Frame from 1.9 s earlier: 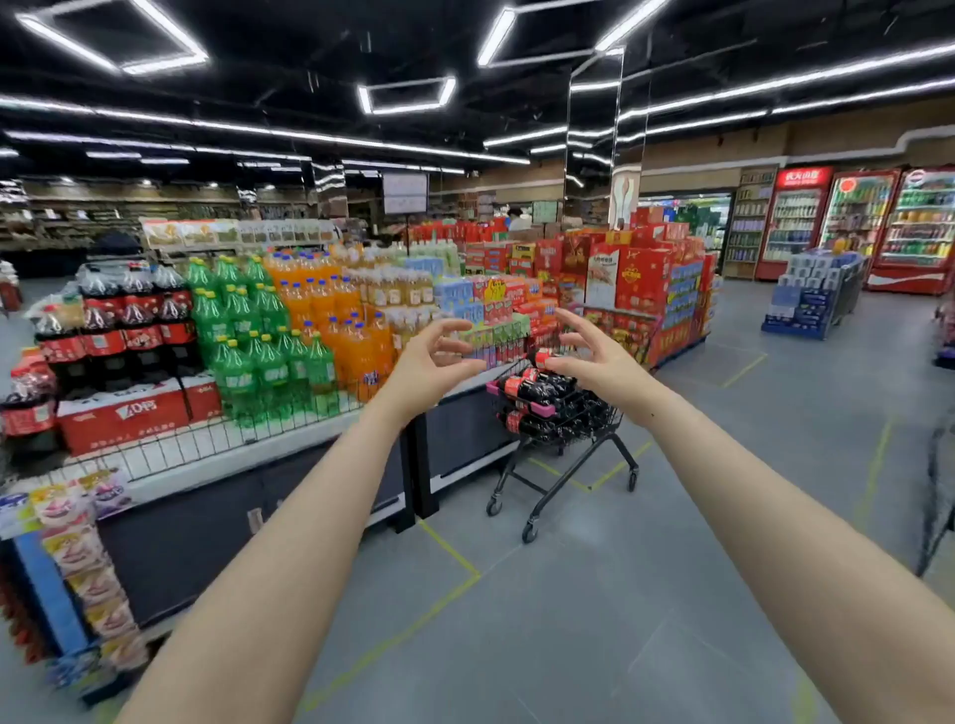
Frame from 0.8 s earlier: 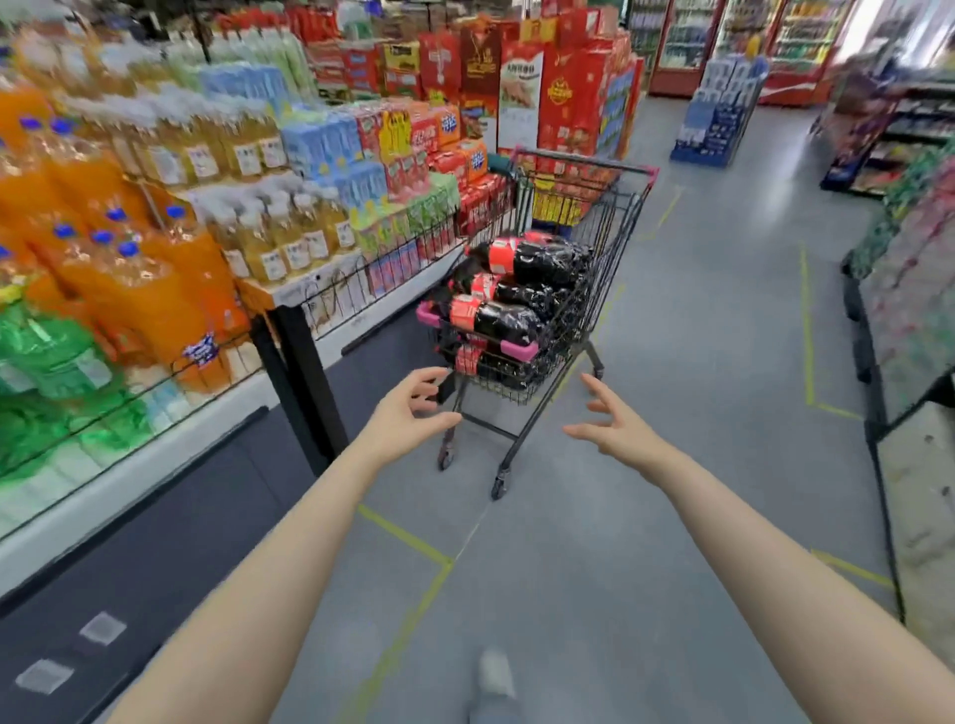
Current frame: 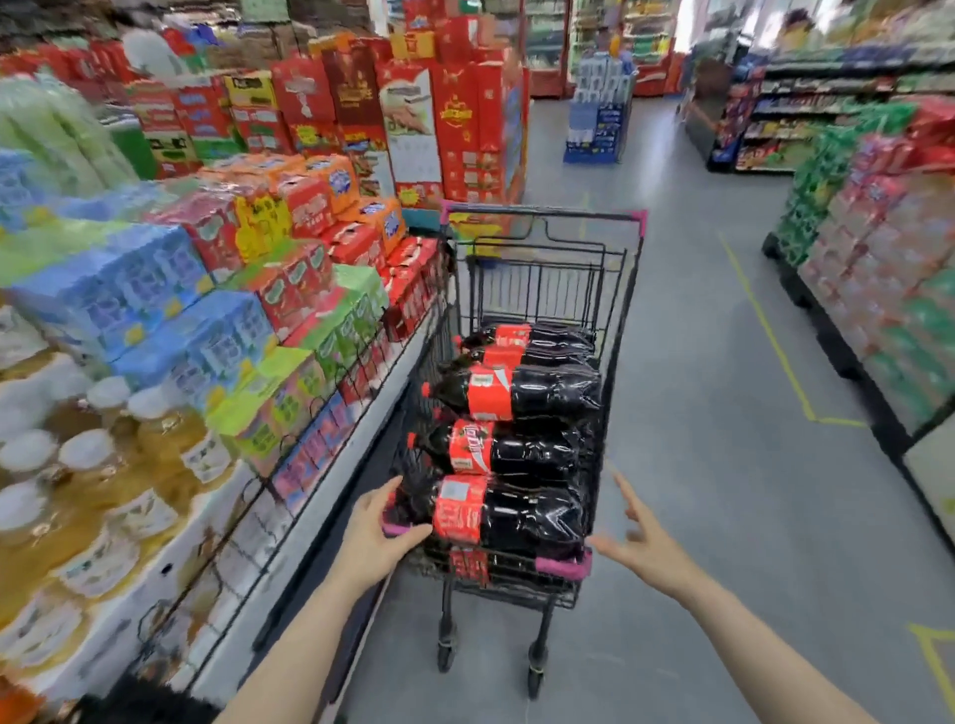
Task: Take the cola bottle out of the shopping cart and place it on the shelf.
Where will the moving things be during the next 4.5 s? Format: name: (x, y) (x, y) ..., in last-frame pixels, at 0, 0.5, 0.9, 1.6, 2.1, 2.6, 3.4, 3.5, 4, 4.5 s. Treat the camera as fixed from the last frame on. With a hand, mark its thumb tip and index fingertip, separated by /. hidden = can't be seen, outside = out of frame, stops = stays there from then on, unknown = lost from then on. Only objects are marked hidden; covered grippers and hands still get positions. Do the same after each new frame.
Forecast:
black wire shopping cart with pink corners: (515, 411) (524, 412) (526, 411) (512, 439) (488, 493) (473, 581) outside outside outside outside
large cola bottle with red cap: (515, 393) (515, 393) (515, 393) (515, 393) (515, 393) (515, 393) (515, 393) (515, 393) (515, 393) outside
left hand: (436, 524)/(404, 473) (435, 510)/(402, 446) (435, 512)/(398, 456) (404, 581)/(367, 529) outside/(314, 657) outside outside outside outside outside
right hand: (582, 544)/(609, 478) (520, 521)/(574, 473) (522, 534)/(577, 484) (520, 603)/(570, 565) outside/(564, 691) outside outside outside unknown

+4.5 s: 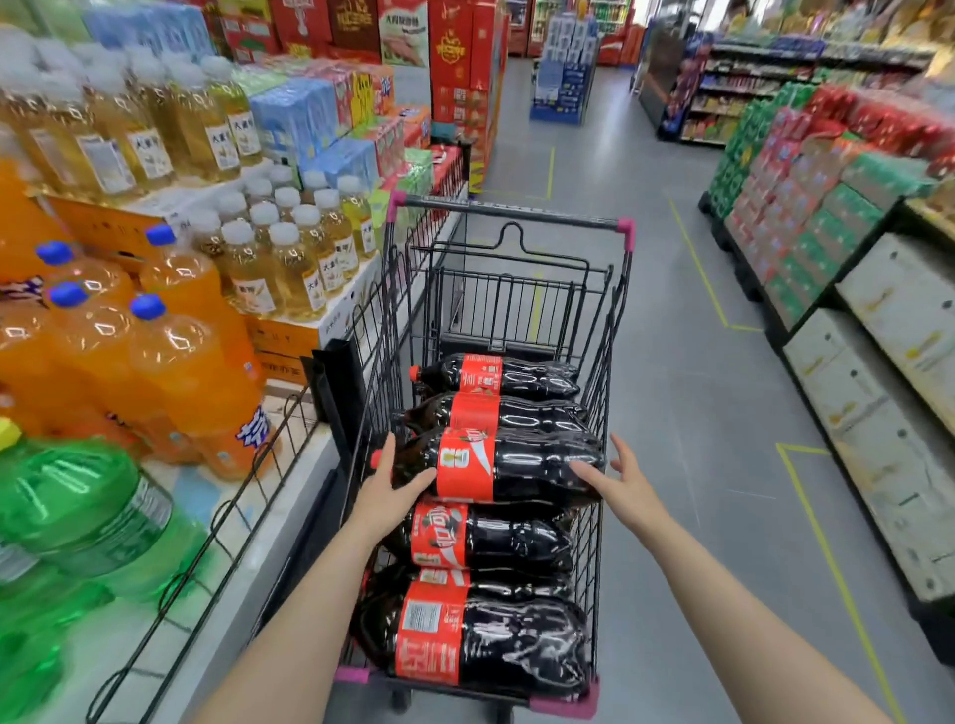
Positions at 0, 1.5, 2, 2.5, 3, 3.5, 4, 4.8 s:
large cola bottle with red cap: (495, 466) outside hidden hidden hidden hidden hidden hidden
left hand: (436, 465)/(390, 430) outside unknown
right hand: (570, 458)/(607, 428) outside/(449, 678) unknown

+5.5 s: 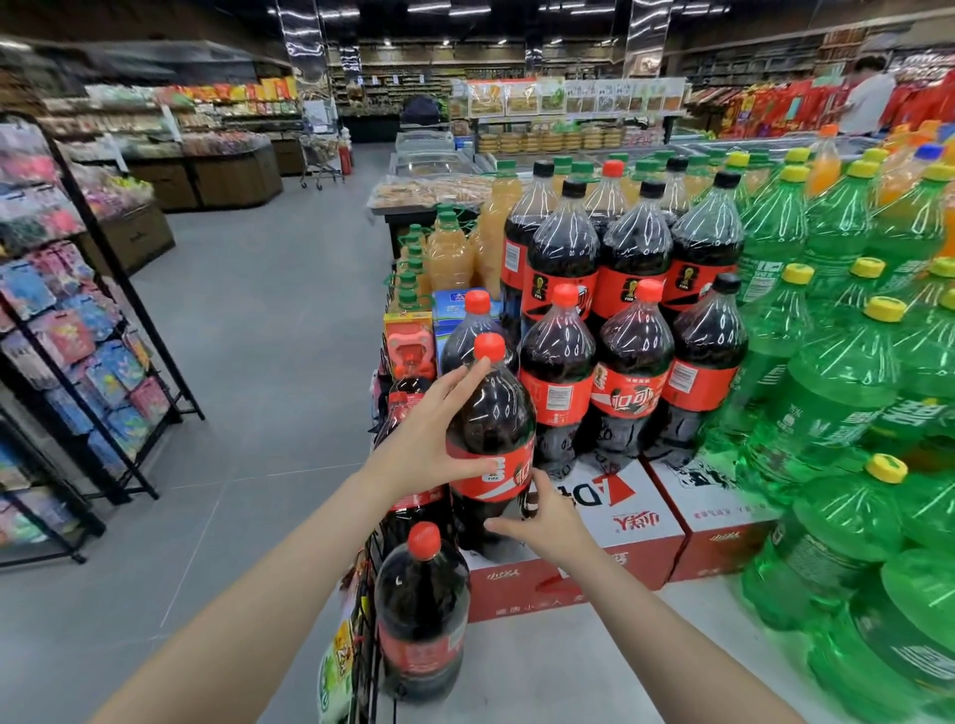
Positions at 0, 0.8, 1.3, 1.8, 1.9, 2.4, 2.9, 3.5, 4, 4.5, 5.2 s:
left hand: (501, 461)/(487, 354) (780, 640)/(788, 570) unknown
right hand: (483, 517)/(518, 464) outside unknown

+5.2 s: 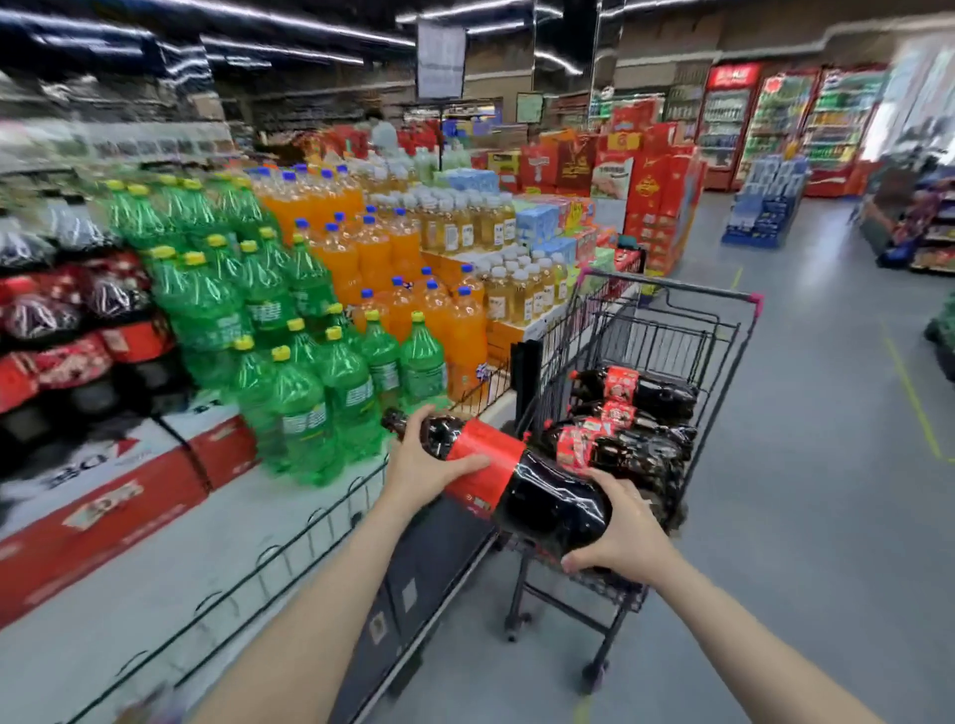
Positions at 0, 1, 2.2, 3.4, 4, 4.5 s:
large cola bottle with black cap: (504, 481) outside outside outside outside outside
left hand: (494, 457)/(442, 406) outside outside outside outside (156, 517)/(166, 508)
right hand: (565, 561)/(572, 465) outside/(215, 709) outside/(2, 329) outside/(5, 367) (28, 416)/(51, 400) (208, 572)/(240, 536)

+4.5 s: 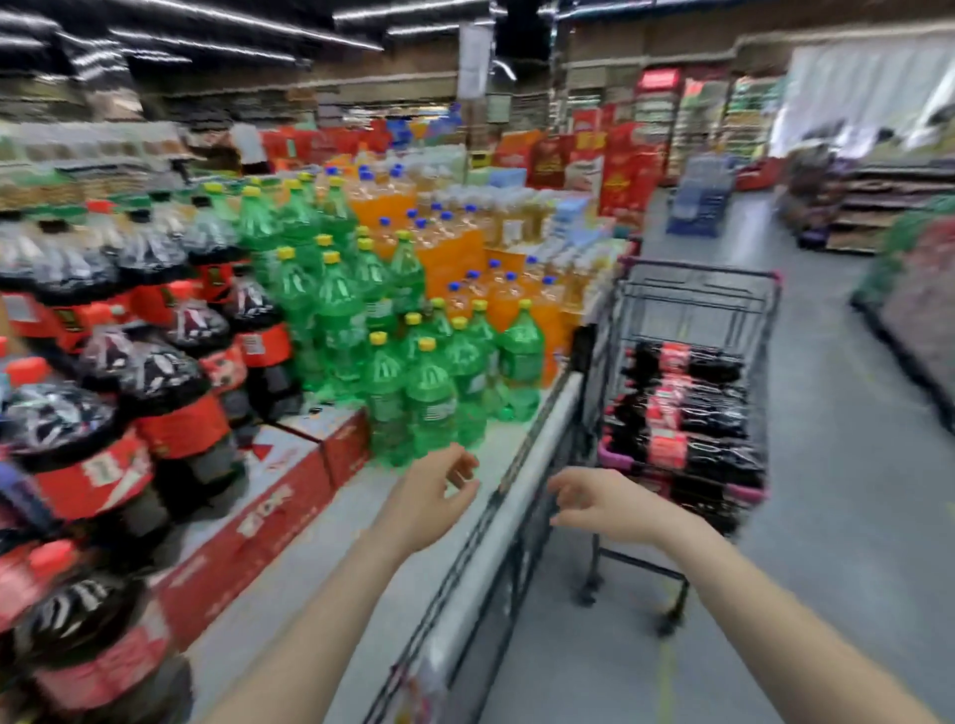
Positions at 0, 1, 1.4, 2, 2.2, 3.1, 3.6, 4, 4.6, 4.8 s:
large cola bottle with red cap: (686, 455) (686, 455) (686, 455) (677, 448) (679, 447) (633, 364) (507, 366) (385, 388) (298, 343) (278, 346)
left hand: (473, 481)/(476, 473) (708, 477)/(706, 465) (675, 431)/(660, 409) (668, 452)/(647, 416) (669, 446)/(650, 416) (632, 368)/(596, 333) (504, 377)/(460, 326) (382, 402)/(331, 345) (302, 366)/(290, 306) (275, 377)/(273, 313)
right hand: (547, 518)/(541, 490) (840, 516)/(836, 476) (759, 450)/(761, 418) (722, 459)/(720, 427) (725, 459)/(718, 429) (683, 382)/(662, 348) (557, 396)/(538, 351) (438, 429)/(421, 377) (308, 374)/(303, 325) (288, 380)/(284, 332)

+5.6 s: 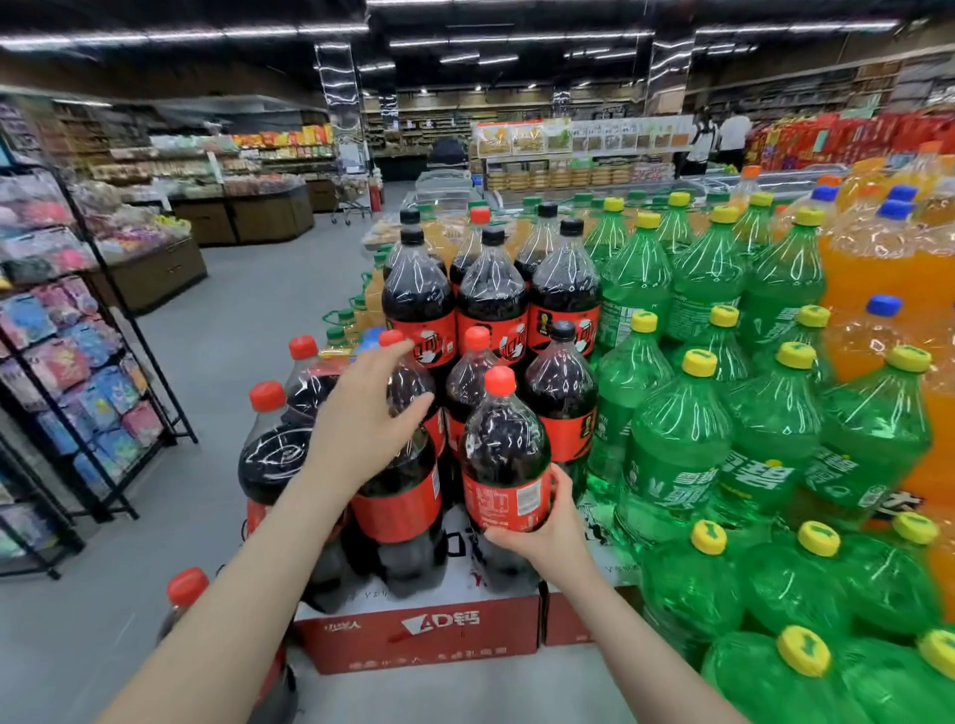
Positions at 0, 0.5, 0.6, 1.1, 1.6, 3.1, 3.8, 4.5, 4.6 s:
large cola bottle with red cap: (506, 475) (483, 473) (484, 473) (491, 481) (491, 481) hidden hidden hidden hidden
left hand: (426, 388)/(411, 338) (396, 408)/(392, 369) (396, 407)/(389, 368) (403, 418)/(368, 358) (670, 715)/(680, 648) unknown
right hand: (484, 536)/(537, 461) (462, 534)/(512, 459) (461, 534)/(510, 461) (486, 551)/(528, 481) outside unknown

